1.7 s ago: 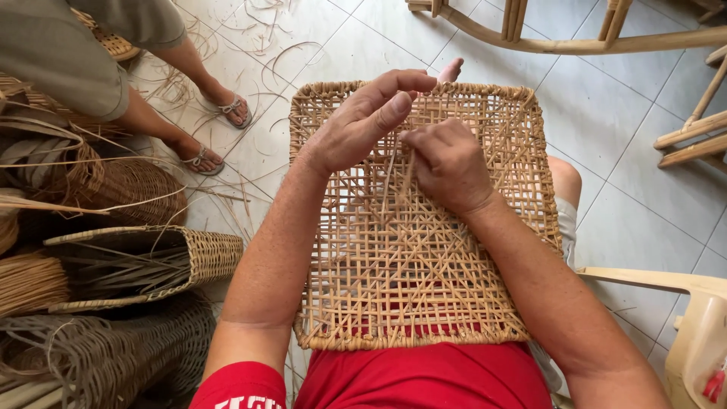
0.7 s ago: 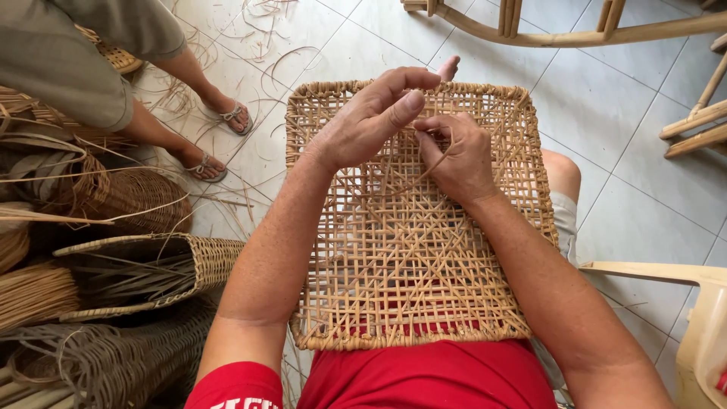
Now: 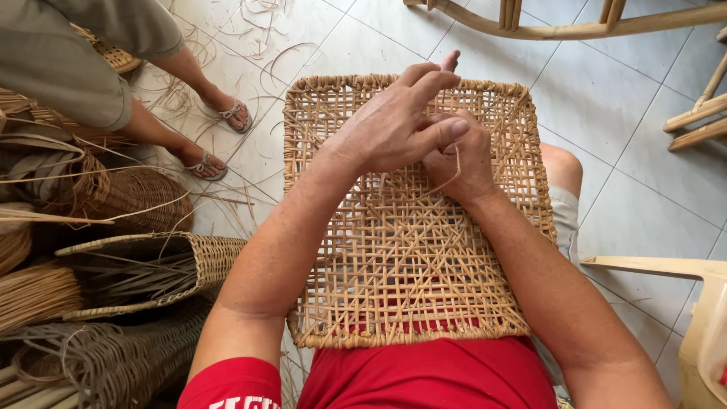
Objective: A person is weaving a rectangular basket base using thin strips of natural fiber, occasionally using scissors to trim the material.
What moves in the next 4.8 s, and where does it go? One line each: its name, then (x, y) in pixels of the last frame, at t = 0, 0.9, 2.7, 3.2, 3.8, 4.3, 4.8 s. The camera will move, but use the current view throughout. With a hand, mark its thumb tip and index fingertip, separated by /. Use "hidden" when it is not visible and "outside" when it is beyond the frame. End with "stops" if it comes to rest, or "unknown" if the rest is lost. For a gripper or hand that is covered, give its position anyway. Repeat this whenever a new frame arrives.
rectangular woven rattan panel: (417, 214) (417, 214) (393, 213) (408, 220) (391, 212) stops
red-handled scissors: hidden hidden hidden hidden (666, 245) (285, 236) (272, 159)
thin rattan strip: (454, 175) (435, 154) hidden (364, 76) (334, 27) (334, 27) (350, 62)
left hand: (465, 124)/(458, 80) (422, 81)/(432, 66) (350, 105)/(365, 95) (359, 105)/(376, 97) (358, 227)/(378, 210) (297, 228)/(314, 230) (296, 133)/(316, 120)
right hand: (419, 134)/(417, 129) (416, 130)/(414, 125) (669, 304)/(699, 315) unknown

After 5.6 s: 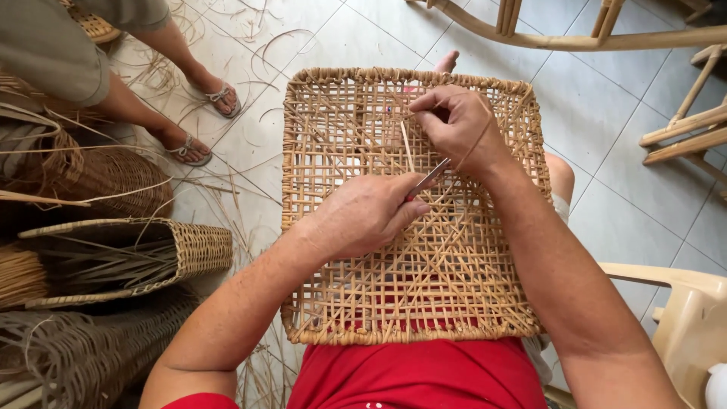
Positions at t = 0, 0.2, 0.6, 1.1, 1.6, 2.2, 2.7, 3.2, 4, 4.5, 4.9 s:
red-handled scissors: (418, 187) (411, 181) (365, 135) (383, 118) hidden hidden hidden hidden hidden (388, 107) (381, 107)
thin rattan strip: (475, 142) (465, 145) (460, 139) (452, 153) (461, 150) (453, 146) (455, 147) (464, 142) (453, 149) (467, 147) (464, 150)
left hand: (426, 199)/(426, 191) (428, 193)/(430, 179) (379, 161)/(375, 121) (370, 129)/(374, 126) (379, 118)/(379, 127) (366, 118)/(359, 127) (364, 129)/(361, 140) (406, 141)/(454, 49) (399, 99)/(395, 97) (377, 108)/(386, 110) (370, 110)/(376, 113)
right hand: (419, 118)/(408, 114) (424, 120)/(415, 113) (428, 120)/(421, 114) (429, 121)/(424, 115) (429, 123)/(423, 116) (427, 125)/(420, 119) (427, 125)/(419, 117) (429, 124)/(441, 144) (438, 124)/(428, 121) (431, 118)/(424, 114) (421, 120)/(418, 114)

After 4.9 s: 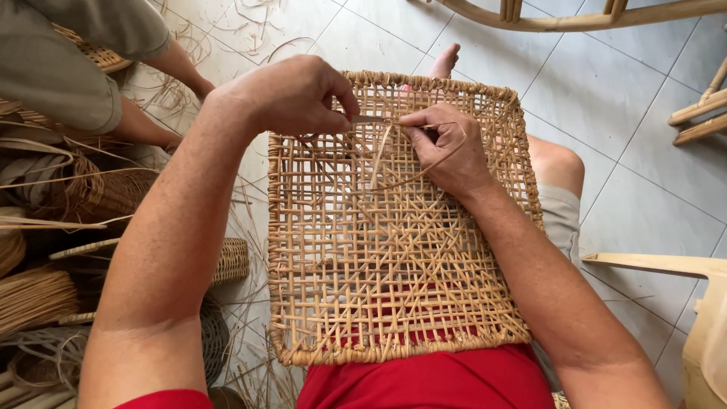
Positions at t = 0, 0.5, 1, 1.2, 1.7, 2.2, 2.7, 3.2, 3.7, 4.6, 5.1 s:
red-handled scissors: (361, 118) (349, 174) (343, 198) stops
thin rattan strip: (445, 157) (437, 155) (394, 123) (393, 123) (385, 124) (384, 125) (385, 119) (387, 131) (403, 115) (400, 131) (399, 133)
left hand: (345, 125)/(353, 126) (335, 188)/(344, 182) (380, 120)/(386, 117) (380, 122)/(373, 126) (347, 126)/(338, 128) (360, 122)/(352, 121) (355, 123)/(347, 121) (338, 121)/(335, 123) (374, 114)/(375, 115) (385, 128)/(388, 119) (383, 122)/(384, 113)
right hand: (404, 128)/(399, 123) (403, 128)/(399, 124) (401, 129)/(399, 122) (399, 125)/(394, 115) (394, 133)/(390, 113) (382, 132)/(386, 101) (387, 128)/(380, 117) (385, 137)/(382, 130) (394, 131)/(389, 127) (390, 134)/(393, 121) (389, 141)/(393, 128)

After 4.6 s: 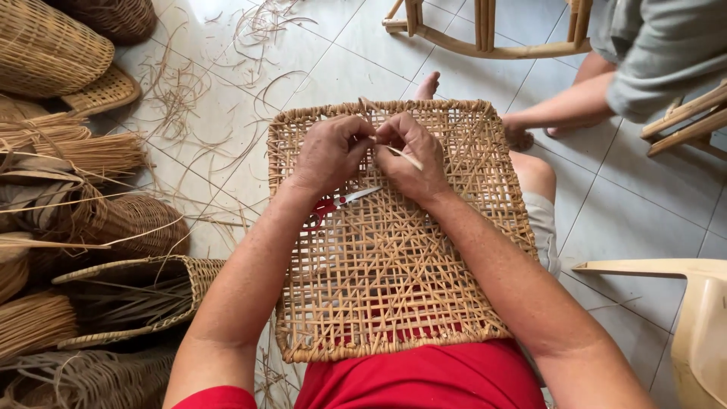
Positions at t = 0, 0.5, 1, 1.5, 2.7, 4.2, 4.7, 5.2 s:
thin rattan strip: (384, 145) (383, 148) (358, 135) (393, 143) (346, 128) (343, 149) (324, 141) (309, 142)
left hand: (371, 144)/(373, 136) (368, 139)/(369, 130) (297, 90)/(293, 89) (326, 107)/(310, 68) (354, 119)/(349, 106) (359, 118)/(358, 123) (344, 105)/(348, 114) (351, 108)/(345, 97)
right hand: (375, 148)/(376, 137) (374, 155)/(377, 143) (375, 149)/(373, 143) (380, 143)/(376, 136) (377, 150)/(369, 125) (377, 149)/(366, 116) (391, 147)/(374, 109) (395, 141)/(389, 130)

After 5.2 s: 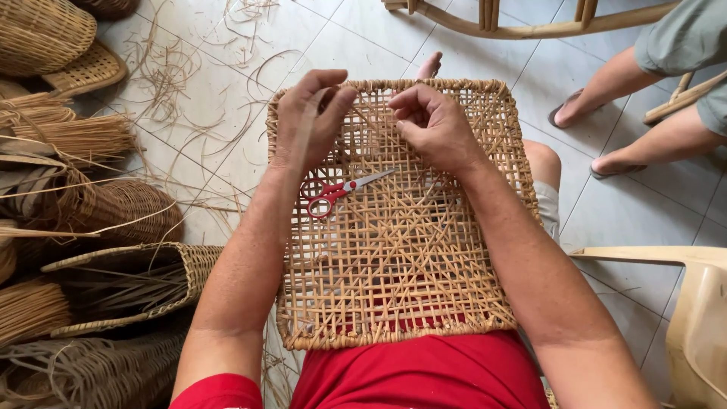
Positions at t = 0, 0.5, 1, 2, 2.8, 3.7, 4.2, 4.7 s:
thin rattan strip: (307, 125) (327, 141) (333, 140) (339, 135) (342, 126) (339, 77) (346, 62) (311, 78)
left hand: (352, 88)/(345, 76) (374, 106)/(355, 110) (374, 101)/(359, 106) (379, 93)/(361, 97) (379, 98)/(367, 97) outside/(222, 17) outside/(161, 8) unknown
right hand: (399, 125)/(392, 112) (405, 126)/(403, 113) (404, 129)/(399, 125) (394, 120)/(394, 118) (390, 127)/(400, 127) (380, 124)/(366, 128) (389, 133)/(367, 133) (383, 143)/(361, 148)

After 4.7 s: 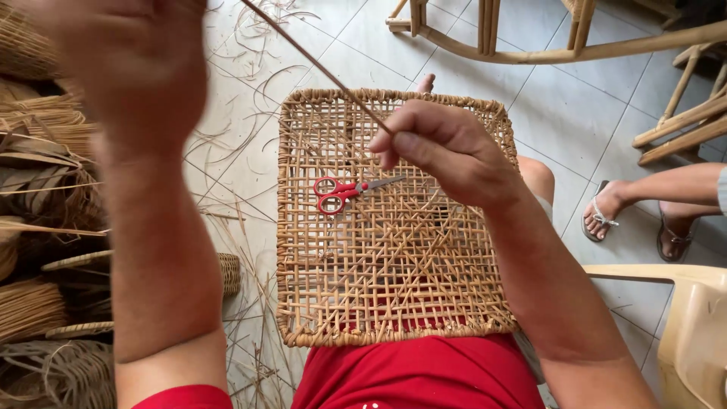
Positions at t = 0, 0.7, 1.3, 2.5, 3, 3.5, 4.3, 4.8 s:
thin rattan strip: (335, 82) (400, 157) (433, 133) (428, 126) (412, 146) (409, 109) (372, 108) (396, 81)
right hand: (397, 142)/(376, 147) (408, 134)/(410, 122) (424, 127)/(426, 122) (449, 124)/(438, 107) (429, 157)/(416, 123) (429, 133)/(421, 129) (441, 150)/(436, 152) (409, 115)/(417, 94)

